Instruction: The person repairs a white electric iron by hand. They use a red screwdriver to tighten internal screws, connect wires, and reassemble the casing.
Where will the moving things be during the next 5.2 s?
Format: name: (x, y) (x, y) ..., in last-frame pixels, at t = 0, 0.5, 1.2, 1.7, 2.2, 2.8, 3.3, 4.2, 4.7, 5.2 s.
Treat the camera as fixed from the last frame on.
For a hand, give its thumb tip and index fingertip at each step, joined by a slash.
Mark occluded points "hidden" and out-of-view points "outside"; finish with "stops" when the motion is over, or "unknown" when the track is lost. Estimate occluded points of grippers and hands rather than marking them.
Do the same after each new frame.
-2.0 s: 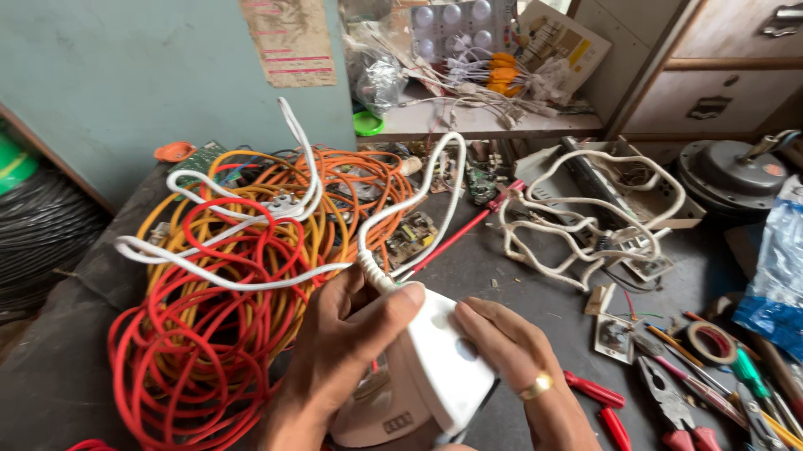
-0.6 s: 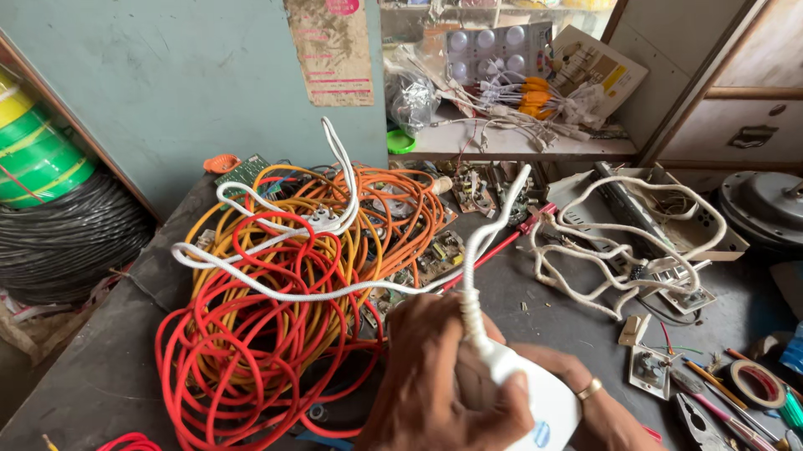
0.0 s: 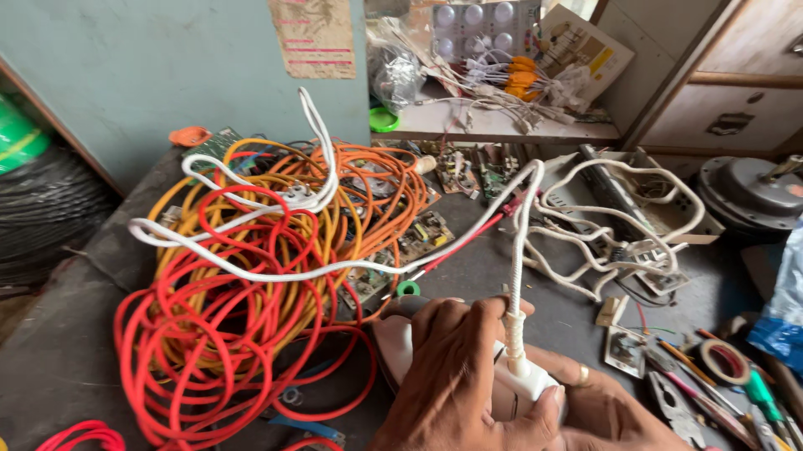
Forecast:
white electric iron: (483, 376) (480, 379) (520, 392) (480, 379) (449, 363) (446, 357) (459, 354) (496, 381) (498, 391) (502, 373)
left hand: (550, 390)/(517, 310) (548, 394)/(512, 300) (576, 379)/(525, 296) (488, 346)/(458, 326) (435, 311)/(415, 314) (435, 300)/(421, 303) (444, 300)/(417, 309) (508, 321)/(467, 323) (523, 334)/(479, 335) (498, 316)/(466, 320)
right hand: (548, 435)/(516, 368) (581, 371)/(525, 361) (594, 356)/(570, 347) (602, 339)/(571, 311) (580, 395)/(579, 388) outside (594, 424)/(592, 409) (545, 413)/(518, 369) (529, 401)/(518, 371) (593, 368)/(603, 359)

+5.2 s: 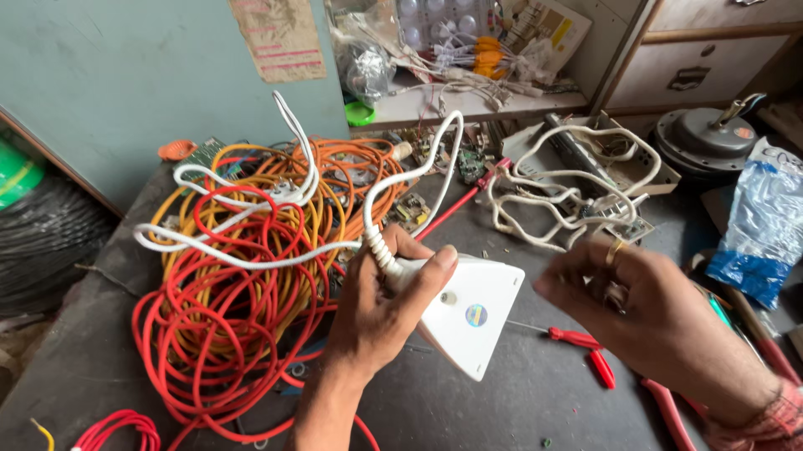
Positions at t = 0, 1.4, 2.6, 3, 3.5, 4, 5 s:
white electric iron: (458, 307) (466, 283) (465, 282) (462, 283) (467, 281) (467, 284) (455, 279)
red-handled screwdriver: (562, 335) (535, 307) (519, 298) (513, 306) (513, 303) (504, 305) (619, 310)
left hand: (448, 260)/(426, 269) (452, 244)/(437, 261) (451, 244)/(436, 261) (448, 244)/(433, 259) (455, 244)/(436, 260) (454, 247)/(437, 262) (435, 244)/(420, 258)
right hand: (544, 301)/(554, 294) (559, 322)/(572, 297) (566, 329)/(579, 277) (519, 333)/(544, 293) (526, 337)/(539, 287) (520, 323)/(529, 263) (684, 274)/(664, 261)

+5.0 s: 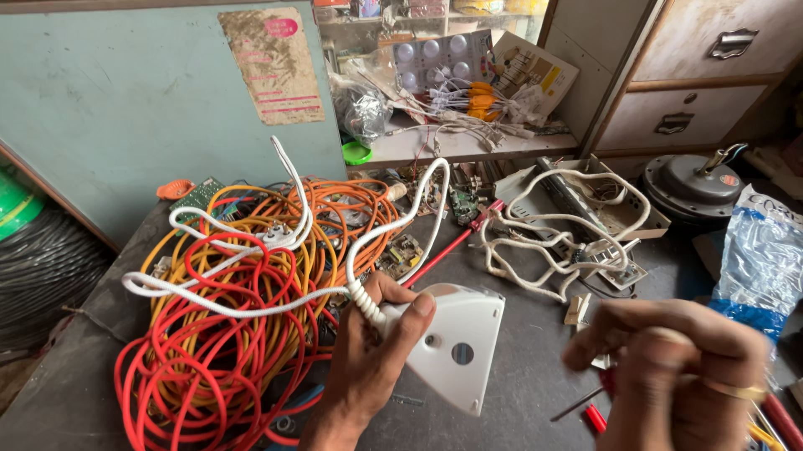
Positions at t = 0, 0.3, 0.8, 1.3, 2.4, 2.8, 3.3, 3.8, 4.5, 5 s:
white electric iron: (445, 341) (444, 342) (446, 345) (446, 351) (444, 345) (453, 342) (491, 332) (504, 408) (498, 446) (485, 342)
red-handled screwdriver: (607, 383) (638, 359) (568, 384) (514, 382) (518, 378) (546, 365) (576, 351) (578, 417) outside (759, 359)
left hand: (425, 306)/(411, 316) (425, 308)/(412, 316) (427, 316)/(414, 317) (429, 316)/(413, 317) (429, 313)/(411, 317) (438, 304)/(418, 317) (464, 285)/(444, 304) (461, 344)/(449, 359) (479, 404)/(457, 404) (519, 347)/(472, 329)
right hand: (667, 352)/(649, 334) (709, 321)/(720, 293) (551, 362)/(551, 300) (485, 400)/(485, 313) (512, 368)/(556, 382) (552, 358)/(561, 317) (546, 361)/(530, 265) (540, 413)/(528, 351) outside/(554, 393) (732, 355)/(760, 328)

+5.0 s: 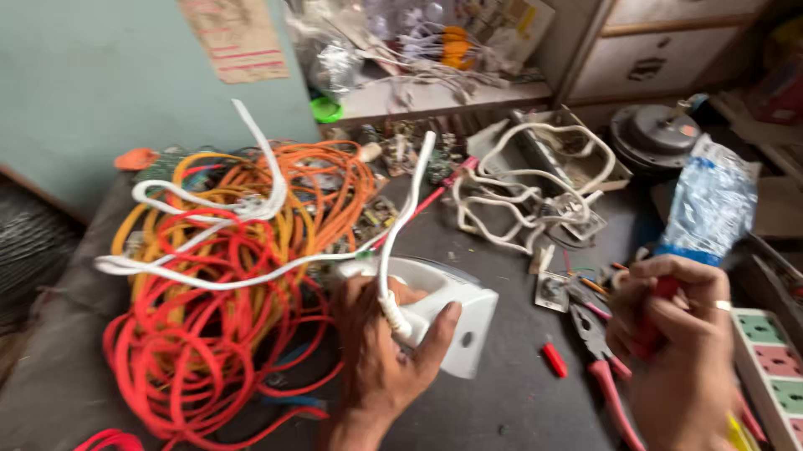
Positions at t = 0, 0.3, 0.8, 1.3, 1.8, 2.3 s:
white electric iron: (427, 313) (426, 257) (430, 257) (442, 286) (445, 292) (443, 294)
red-handled screwdriver: (655, 313) (588, 308) (585, 305) (553, 330) (512, 340) (532, 339)
left hand: (457, 315)/(415, 302) (485, 317)/(464, 308) (458, 324)/(451, 335) (473, 293)/(443, 281) (466, 284)/(437, 277) (467, 283)/(437, 275)
right hand: (636, 310)/(657, 288) (602, 301)/(613, 293) (602, 300)/(608, 289) (579, 336)/(583, 325) (523, 349)/(523, 339) (553, 350)/(557, 341)

